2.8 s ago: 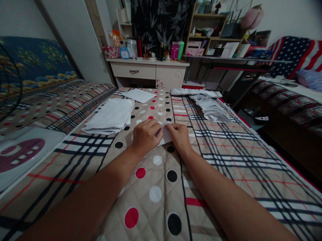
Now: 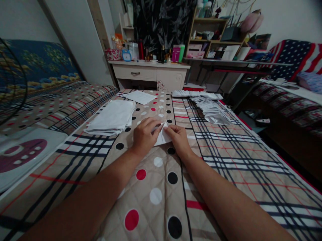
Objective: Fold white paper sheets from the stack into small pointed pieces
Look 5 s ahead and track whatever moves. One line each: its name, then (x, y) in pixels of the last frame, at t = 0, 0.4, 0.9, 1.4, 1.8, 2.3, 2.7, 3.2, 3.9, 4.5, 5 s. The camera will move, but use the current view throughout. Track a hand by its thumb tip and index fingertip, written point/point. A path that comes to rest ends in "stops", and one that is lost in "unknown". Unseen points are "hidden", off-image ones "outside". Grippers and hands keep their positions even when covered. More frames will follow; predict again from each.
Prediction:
folded white paper: (162, 135) (161, 137) (163, 136) (162, 138) (162, 140) (165, 146) (157, 143) (160, 131) (159, 135) stops
left hand: (160, 126)/(163, 124) (160, 126)/(162, 125) (164, 128)/(166, 128) (165, 131)/(161, 125) (170, 134)/(164, 130) (172, 141)/(164, 138) (162, 128)/(157, 132) (162, 129)/(158, 120) (156, 134)/(157, 132) (150, 134)/(154, 136) (153, 137)/(157, 137)
right hand: (164, 128)/(168, 135) (162, 128)/(168, 137) (167, 128)/(166, 132) (163, 128)/(164, 132) (166, 128)/(167, 133) (163, 128)/(170, 139) (159, 132)/(162, 140) (165, 127)/(163, 130) (166, 134)/(164, 130) (169, 138)/(162, 138) (170, 137)/(163, 139)

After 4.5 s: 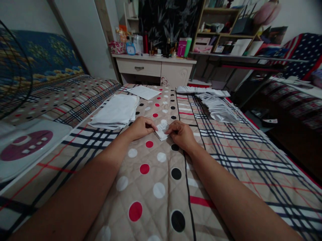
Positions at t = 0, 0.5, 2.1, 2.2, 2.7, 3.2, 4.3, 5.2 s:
folded white paper: (162, 132) (162, 132) (161, 134) (162, 133) (162, 128) (165, 127) (172, 121) (165, 130)
left hand: (154, 130)/(158, 131) (157, 133)/(160, 133) (158, 130)/(156, 133) (160, 133)/(157, 131) (162, 132)/(155, 131) (161, 125)/(157, 128) (169, 128)/(161, 133) (167, 129)/(163, 125)
right hand: (173, 134)/(166, 134) (174, 134)/(167, 135) (168, 137)/(165, 138) (168, 136)/(165, 138) (167, 133)/(169, 124) (170, 127)/(169, 131) (170, 126)/(171, 115) (169, 127)/(168, 127)

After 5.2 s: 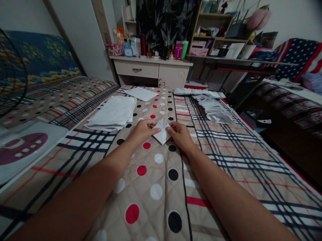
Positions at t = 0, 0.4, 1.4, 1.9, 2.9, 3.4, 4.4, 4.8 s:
folded white paper: (162, 131) (162, 137) (162, 140) (162, 140) (162, 136) (163, 136) (162, 134) (164, 126)
left hand: (164, 130)/(161, 126) (161, 133)/(159, 130) (157, 137)/(161, 138) (156, 138)/(161, 138) (160, 137)/(156, 134) (165, 132)/(161, 130) (158, 129)/(162, 128) (163, 124)/(161, 127)
right hand: (166, 129)/(165, 129) (167, 133)/(164, 130) (173, 138)/(164, 139) (171, 138)/(164, 140) (163, 131)/(165, 138) (165, 130)/(170, 138) (165, 129)/(165, 133) (170, 123)/(170, 129)

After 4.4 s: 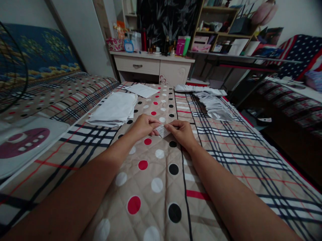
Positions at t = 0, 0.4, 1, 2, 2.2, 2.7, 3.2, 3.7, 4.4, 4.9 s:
folded white paper: (163, 131) (165, 123) (166, 129) (163, 131) (165, 130) (166, 130) (165, 125) (166, 124) (169, 125) (171, 126)
left hand: (159, 125)/(163, 125) (164, 120)/(162, 124) (162, 127)/(165, 129) (159, 129)/(164, 130) (163, 126)/(165, 123) (166, 125)/(167, 131) (164, 116)/(167, 125) (164, 117)/(166, 126) (164, 124)/(169, 119) (163, 130)/(171, 124)
right hand: (166, 125)/(166, 130) (171, 119)/(171, 125) (172, 119)/(172, 128) (168, 125)/(171, 128) (169, 124)/(173, 128) (169, 122)/(174, 128) (168, 122)/(167, 122) (171, 120)/(167, 124) (170, 123)/(171, 129) (172, 124)/(176, 131)

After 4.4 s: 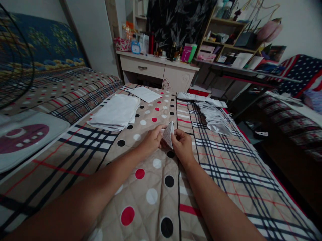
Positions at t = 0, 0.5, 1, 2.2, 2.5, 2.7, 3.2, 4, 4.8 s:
folded white paper: (169, 135) (171, 136) (167, 132) (163, 137) (164, 130) (165, 128) (159, 134) (154, 137) (166, 125)
left hand: (164, 133)/(169, 128) (163, 139)/(171, 134) (170, 136)/(160, 136) (166, 135)/(167, 127) (170, 134)/(165, 126) (171, 133)/(166, 133) (169, 129)/(161, 130) (153, 118)/(153, 128) (166, 126)/(160, 136)
right hand: (170, 133)/(171, 139) (172, 134)/(175, 141) (172, 131)/(172, 142) (166, 138)/(171, 143) (168, 133)/(172, 143) (169, 132)/(171, 141) (161, 138)/(165, 146) (152, 144)/(164, 152) (166, 131)/(167, 142)

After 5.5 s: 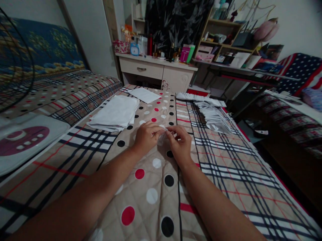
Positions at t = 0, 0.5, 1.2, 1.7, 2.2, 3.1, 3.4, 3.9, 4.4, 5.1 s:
folded white paper: (164, 135) (163, 135) (164, 133) (164, 134) (164, 132) (163, 134) (161, 134) (162, 133) (173, 128) (167, 127)
left hand: (164, 130)/(165, 133) (164, 132)/(164, 133) (152, 130)/(158, 131) (161, 141)/(157, 135) (161, 135)/(156, 134) (164, 137)/(163, 133) (165, 134)/(162, 131) (161, 122)/(160, 133) (167, 128)/(163, 130) (159, 124)/(159, 130)
right hand: (168, 131)/(166, 130) (168, 134)/(165, 133) (177, 132)/(173, 130) (172, 138)/(170, 134) (169, 137)/(176, 138) (166, 136)/(167, 136) (167, 136)/(168, 137) (167, 133)/(169, 138) (165, 131)/(168, 133) (172, 127)/(169, 136)

